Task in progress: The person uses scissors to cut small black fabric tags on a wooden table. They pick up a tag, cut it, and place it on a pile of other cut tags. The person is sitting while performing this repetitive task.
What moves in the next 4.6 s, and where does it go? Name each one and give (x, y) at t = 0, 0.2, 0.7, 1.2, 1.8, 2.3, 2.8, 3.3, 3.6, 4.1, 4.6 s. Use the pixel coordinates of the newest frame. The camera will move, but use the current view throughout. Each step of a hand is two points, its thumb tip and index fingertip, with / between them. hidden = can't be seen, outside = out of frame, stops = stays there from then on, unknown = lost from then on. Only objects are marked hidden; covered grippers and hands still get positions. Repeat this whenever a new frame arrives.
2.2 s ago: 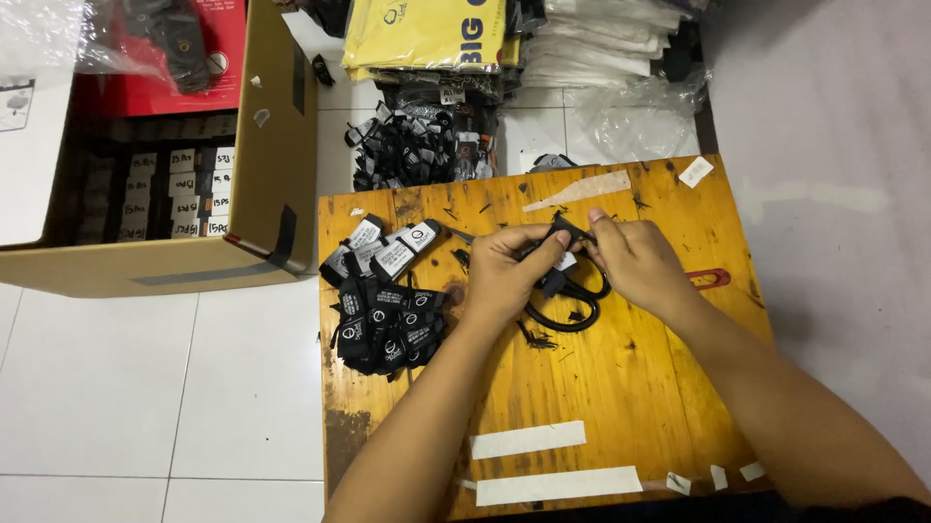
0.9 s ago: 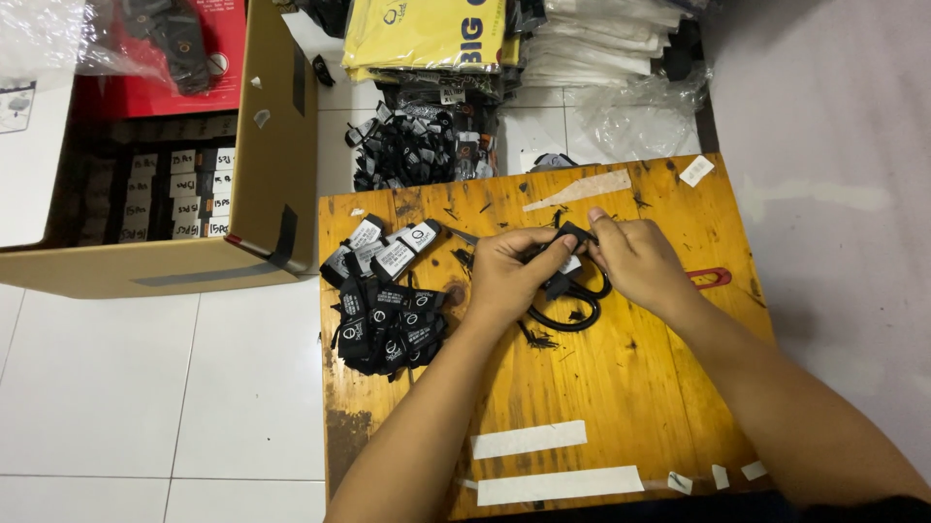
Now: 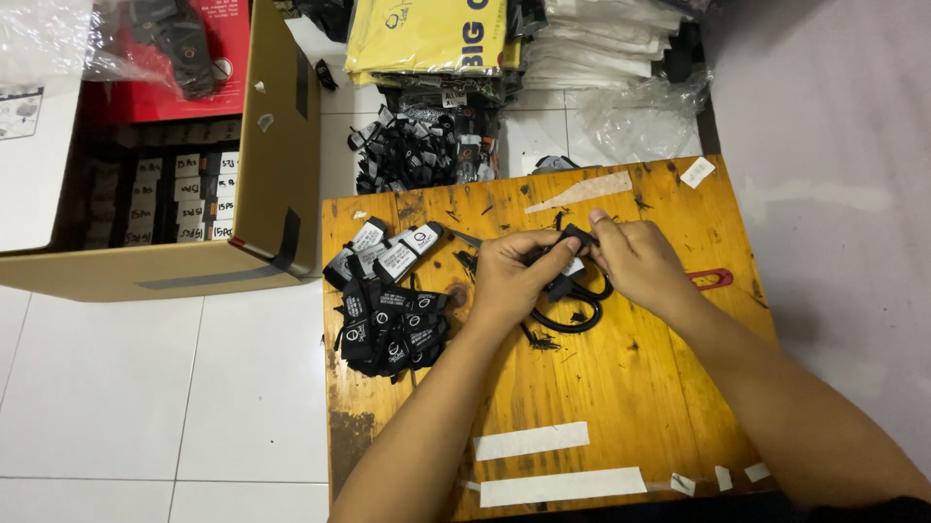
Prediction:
small black-bladed thread snips: (595, 243) (595, 244) (596, 243) (597, 244) (595, 239) (635, 234) (631, 239) (634, 233) (626, 232) (598, 240) (596, 240)
left hand: (580, 242)/(578, 233) (580, 244)/(578, 237) (577, 240)/(577, 233) (580, 244)/(581, 237) (577, 242)/(580, 238) (554, 221)/(573, 220) (563, 237)/(538, 182) (575, 238)/(576, 226) (576, 247)/(579, 240) stops
right hand: (601, 216)/(609, 283) (599, 218)/(610, 282) (598, 215)/(609, 281) (596, 215)/(610, 284) (600, 210)/(610, 276) (580, 242)/(585, 230) (589, 250)/(588, 249) (580, 242)/(590, 234) (590, 227)/(588, 238) (606, 208)/(605, 276) (605, 208)/(609, 278)

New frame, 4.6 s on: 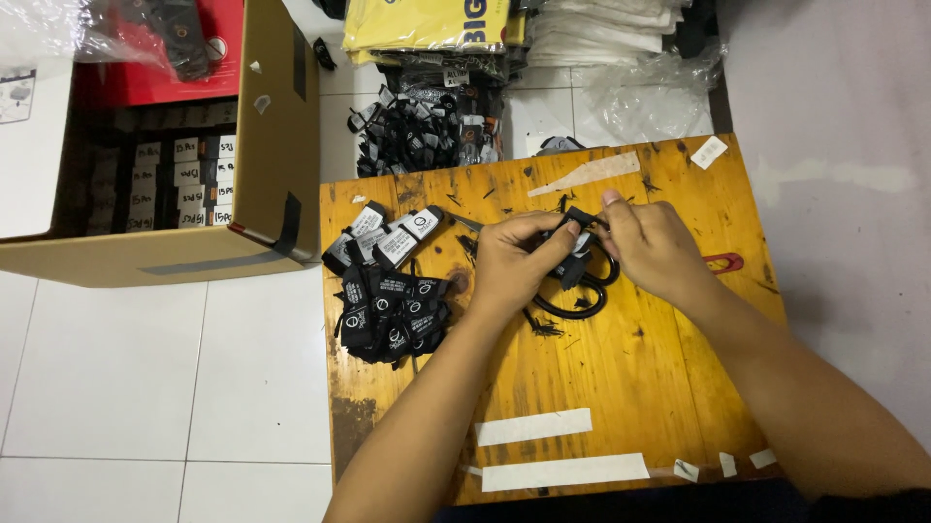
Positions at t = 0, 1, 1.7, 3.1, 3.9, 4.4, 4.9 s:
small black-bladed thread snips: (601, 224) (600, 223) (600, 220) (599, 221) (645, 215) stops
left hand: (579, 230)/(579, 219) (578, 230)/(580, 218) (574, 227)/(576, 216) (575, 226)/(576, 216) (569, 215)/(577, 204) (567, 227)/(538, 164) (590, 235)/(578, 207)
right hand: (611, 190)/(614, 263) (608, 191)/(612, 267) (608, 194)/(614, 267) (605, 197)/(615, 268) (592, 223)/(592, 213) (582, 233)/(606, 238) (588, 224)/(592, 212)

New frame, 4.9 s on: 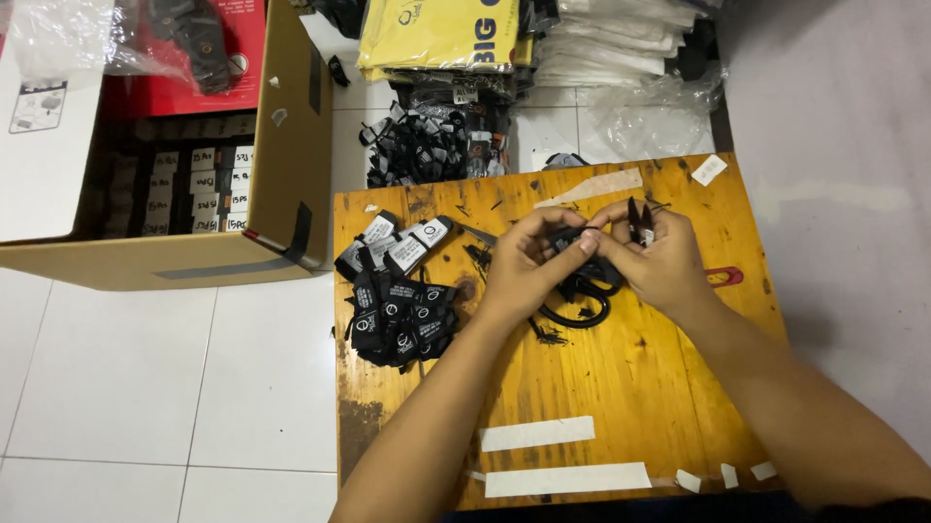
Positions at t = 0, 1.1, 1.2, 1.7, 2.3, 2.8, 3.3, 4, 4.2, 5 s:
small black-bladed thread snips: (642, 227) (603, 235) (606, 234) (602, 235) (601, 234) (601, 235) (601, 234) (601, 234) (601, 234) (641, 241)
left hand: (592, 244)/(582, 217) (583, 237)/(582, 229) (585, 239)/(583, 231) (580, 240)/(582, 232) (581, 239)/(582, 231) (584, 240)/(584, 230) (586, 242)/(588, 234) (585, 241)/(586, 234) (584, 242)/(585, 235) (563, 217)/(574, 211)
right hand: (591, 234)/(595, 222) (612, 203)/(613, 273) (614, 201)/(616, 271) (610, 205)/(618, 274) (610, 204)/(619, 277) (608, 204)/(618, 277) (608, 203)/(616, 274) (607, 205)/(615, 275) (607, 205)/(615, 276) (583, 246)/(582, 236)

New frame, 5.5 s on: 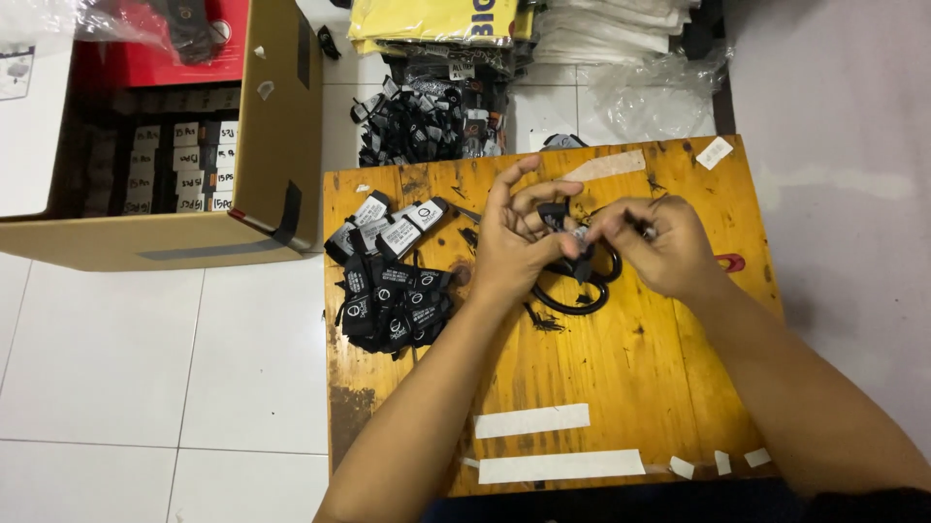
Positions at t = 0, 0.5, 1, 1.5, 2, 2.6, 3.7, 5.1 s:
black fabric tag with white label: (569, 232) (592, 251) (583, 231) (575, 227) (578, 230) (580, 230) (580, 231) (584, 238)
small black-bladed thread snips: (643, 228) (639, 215) (665, 201) (620, 219) (607, 220) stops
left hand: (585, 244)/(534, 158) (613, 285)/(544, 149) (581, 232)/(593, 228) (588, 221)/(592, 214) (589, 225)/(592, 219) (592, 224)/(595, 214) (593, 223)/(597, 217) (595, 231)/(602, 228)
right hand: (598, 216)/(587, 229) (585, 236)/(589, 217) (601, 206)/(605, 194) (626, 175)/(603, 251) (613, 188)/(620, 260) stops

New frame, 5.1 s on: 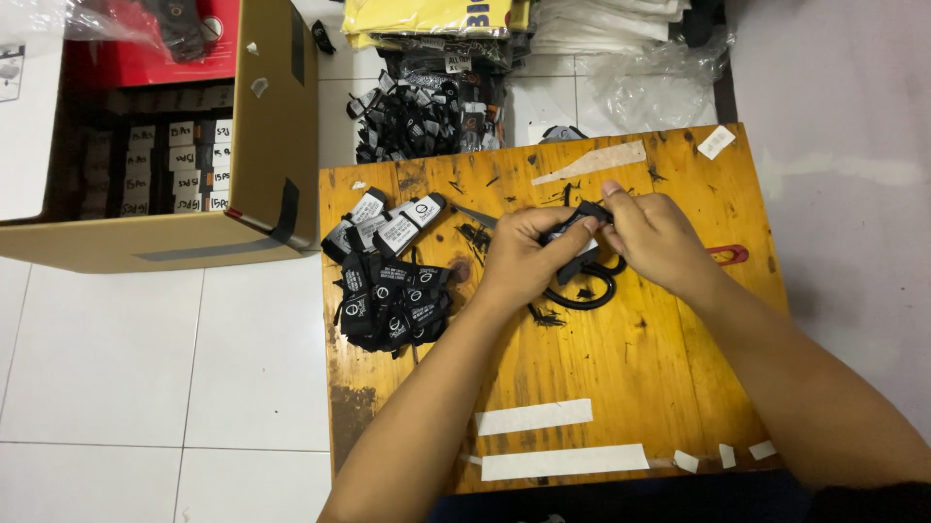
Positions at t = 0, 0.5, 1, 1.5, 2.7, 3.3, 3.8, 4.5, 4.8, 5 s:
black fabric tag with white label: (583, 232) (586, 234) (580, 232) (585, 236) (583, 236) (588, 233) (586, 233) (578, 226) (570, 217) (562, 215)
small black-bladed thread snips: (607, 216) (606, 218) (622, 190) (657, 191) (670, 182) (611, 217) (607, 214) (605, 213) (627, 194) (624, 208)
left hand: (595, 225)/(601, 222) (602, 226)/(609, 226) (601, 226)/(604, 222) (601, 229)/(607, 229) (606, 235)/(609, 238) (614, 225)/(620, 223) (615, 224)/(620, 223) (591, 214)/(595, 216) (541, 194)/(582, 207) (493, 190)/(564, 169)
right hand: (610, 183)/(618, 259) (607, 185)/(617, 262) (647, 151)/(622, 234) (601, 201)/(595, 197) (618, 177)/(613, 177) (614, 183)/(610, 258) (612, 178)/(607, 255) (612, 181)/(609, 255) (659, 169)/(598, 203) (575, 259)/(582, 195)

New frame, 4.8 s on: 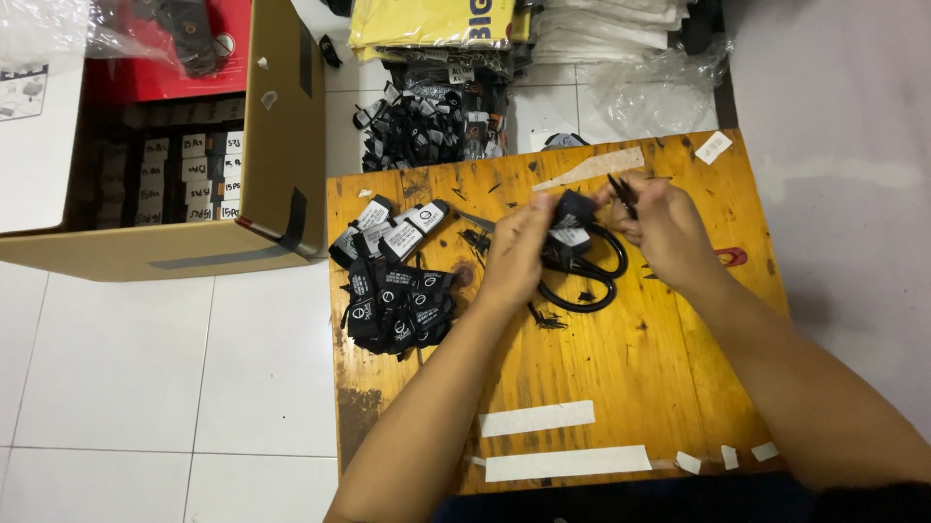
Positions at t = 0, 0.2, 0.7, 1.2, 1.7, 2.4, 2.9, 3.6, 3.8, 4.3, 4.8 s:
black fabric tag with white label: (569, 221) (561, 219) (596, 207) (610, 199) (632, 189) (633, 184) (655, 163) (619, 194) (626, 189) (624, 190) (636, 183)
small black-bladed thread snips: (624, 198) (622, 211) (661, 186) (679, 182) (703, 174) (706, 172) (733, 159) (696, 165) (703, 160) (698, 160) (708, 156)
left hand: (540, 198)/(580, 211) (493, 196)/(562, 175) (530, 193)/(579, 183) (560, 209)/(580, 191) (585, 223)/(585, 213) (589, 235)/(592, 218) (534, 217)/(572, 250) (597, 243)/(599, 233) (595, 240)/(600, 230) (600, 235)/(595, 219) (592, 229)/(588, 218)
right hand: (653, 173)/(597, 208) (574, 262)/(581, 199) (593, 195)/(603, 195) (623, 186)/(646, 194) (647, 171)/(665, 187) (652, 168)/(667, 185) (649, 173)/(684, 176) (632, 171)/(664, 191) (641, 166)/(672, 187) (639, 166)/(670, 190) (654, 159)/(685, 184)

